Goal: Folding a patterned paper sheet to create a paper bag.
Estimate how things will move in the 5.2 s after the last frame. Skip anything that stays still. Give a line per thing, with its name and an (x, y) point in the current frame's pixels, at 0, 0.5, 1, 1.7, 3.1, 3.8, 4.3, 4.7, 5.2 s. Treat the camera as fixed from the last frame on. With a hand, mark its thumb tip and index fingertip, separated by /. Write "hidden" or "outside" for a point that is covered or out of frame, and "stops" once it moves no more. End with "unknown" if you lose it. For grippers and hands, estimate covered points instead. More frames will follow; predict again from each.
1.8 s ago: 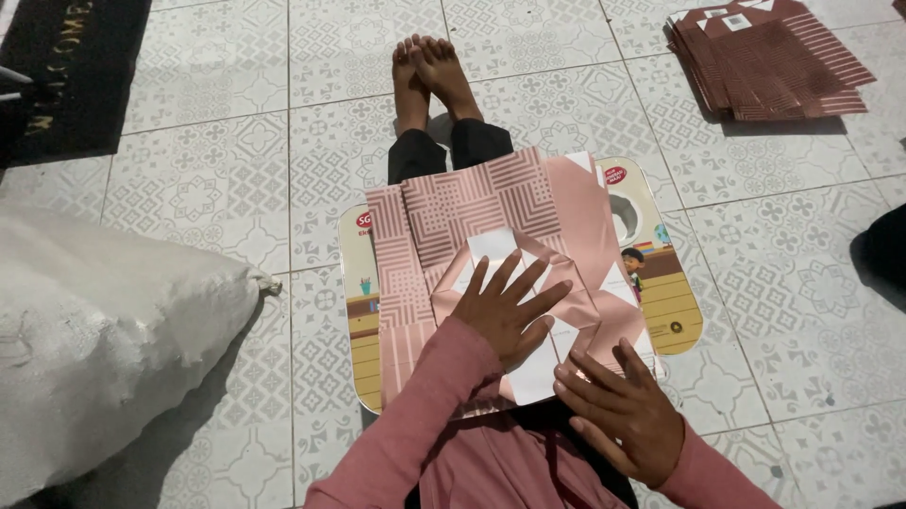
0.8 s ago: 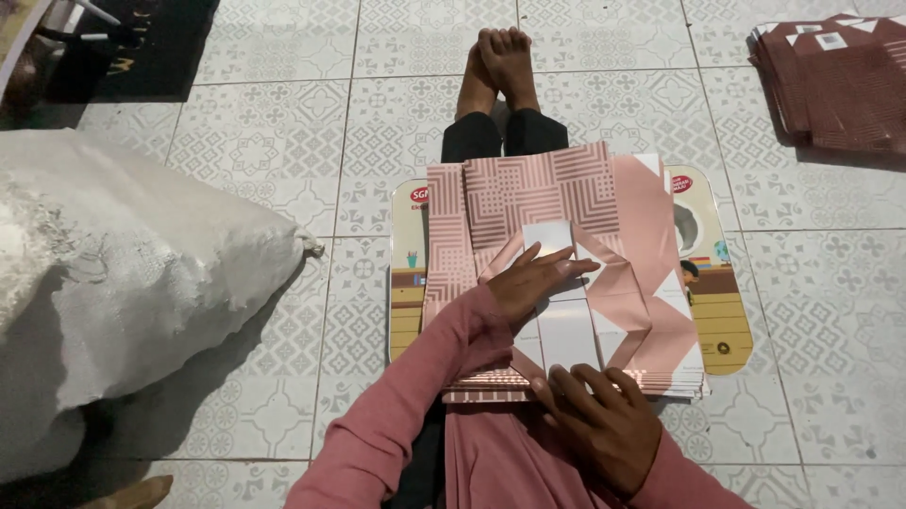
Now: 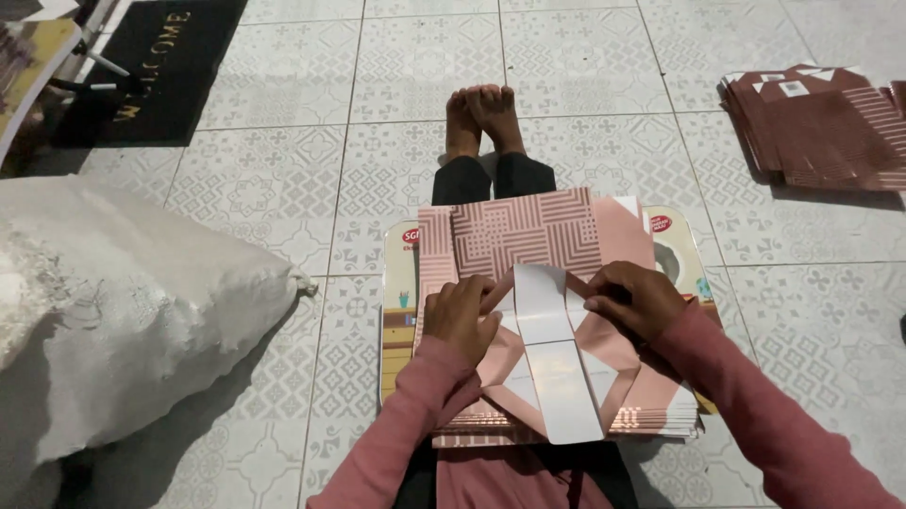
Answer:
left hand: (498, 321)/(490, 292) (494, 320)/(500, 306) (527, 369)/(505, 333) (516, 365)/(508, 339) (525, 391)/(537, 349) (572, 398)/(587, 350) (576, 401)/(592, 354) (529, 466)/(530, 396) (504, 404)/(520, 403)
right hand: (585, 303)/(585, 290) (593, 304)/(589, 293) (616, 343)/(579, 324) (514, 356)/(503, 329) (588, 402)/(577, 341) (593, 458)/(593, 410) (598, 429)/(596, 414) (602, 407)/(593, 381) (603, 403)/(569, 373)

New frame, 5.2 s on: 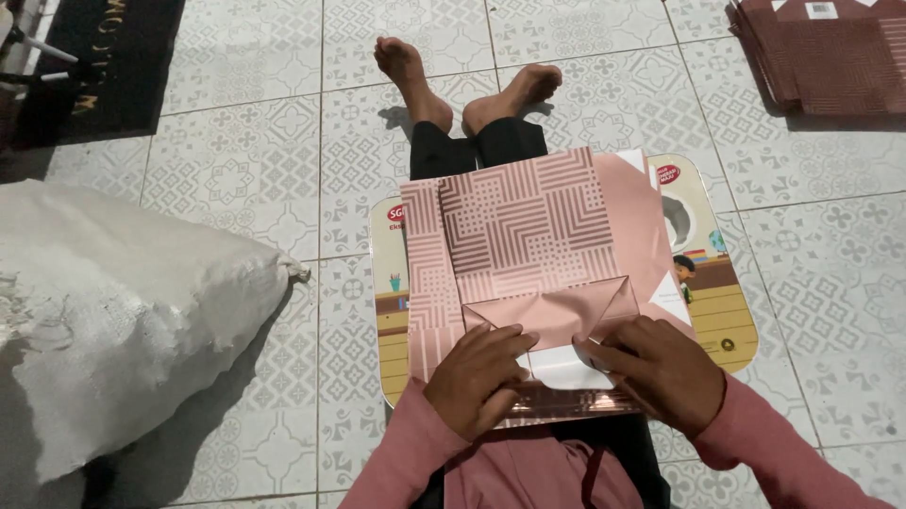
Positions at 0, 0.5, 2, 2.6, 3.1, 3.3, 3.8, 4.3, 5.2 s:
pink patterned paper bag: (535, 269) (534, 258) (529, 259) (529, 257) stops
left hand: (510, 385)/(526, 382) (521, 347)/(535, 318) (552, 316)/(513, 317) (558, 311)/(510, 313) (496, 344)/(564, 308) (515, 336)/(565, 297) (533, 317)/(561, 299) (539, 320)/(561, 304) (480, 333)/(506, 321)
right hand: (615, 372)/(576, 347) (582, 343)/(603, 311) (548, 400)/(530, 366) (638, 379)/(625, 349) (627, 361)/(615, 328) (598, 340)/(590, 306) (593, 298)/(593, 282) (571, 323)/(570, 298) (585, 324)/(571, 295)

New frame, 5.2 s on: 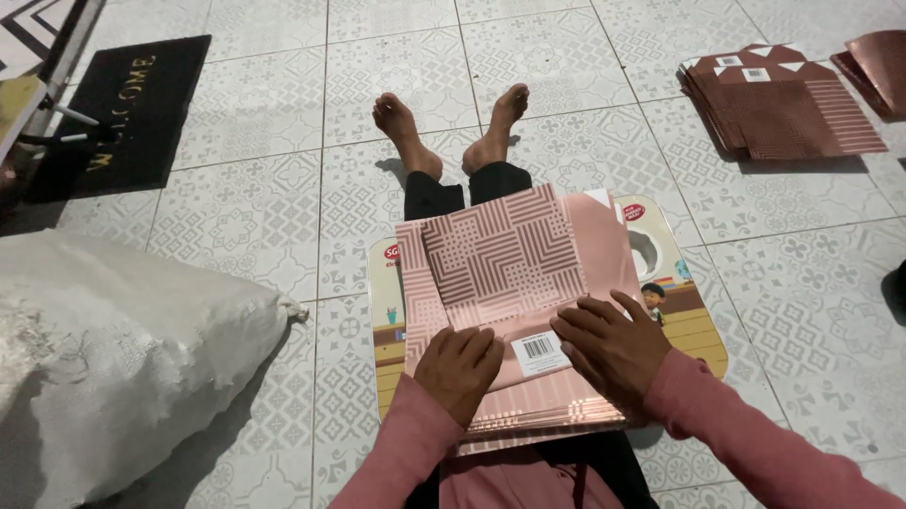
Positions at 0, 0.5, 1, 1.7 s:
pink patterned paper bag: (510, 286) (506, 288) (507, 285) (531, 277)
left hand: (472, 361)/(496, 349) (509, 363)/(509, 343) (490, 377)/(492, 336) (567, 371)/(548, 306)
right hand: (568, 350)/(553, 324) (541, 343)/(523, 320) (580, 333)/(568, 306) (631, 346)/(624, 267)

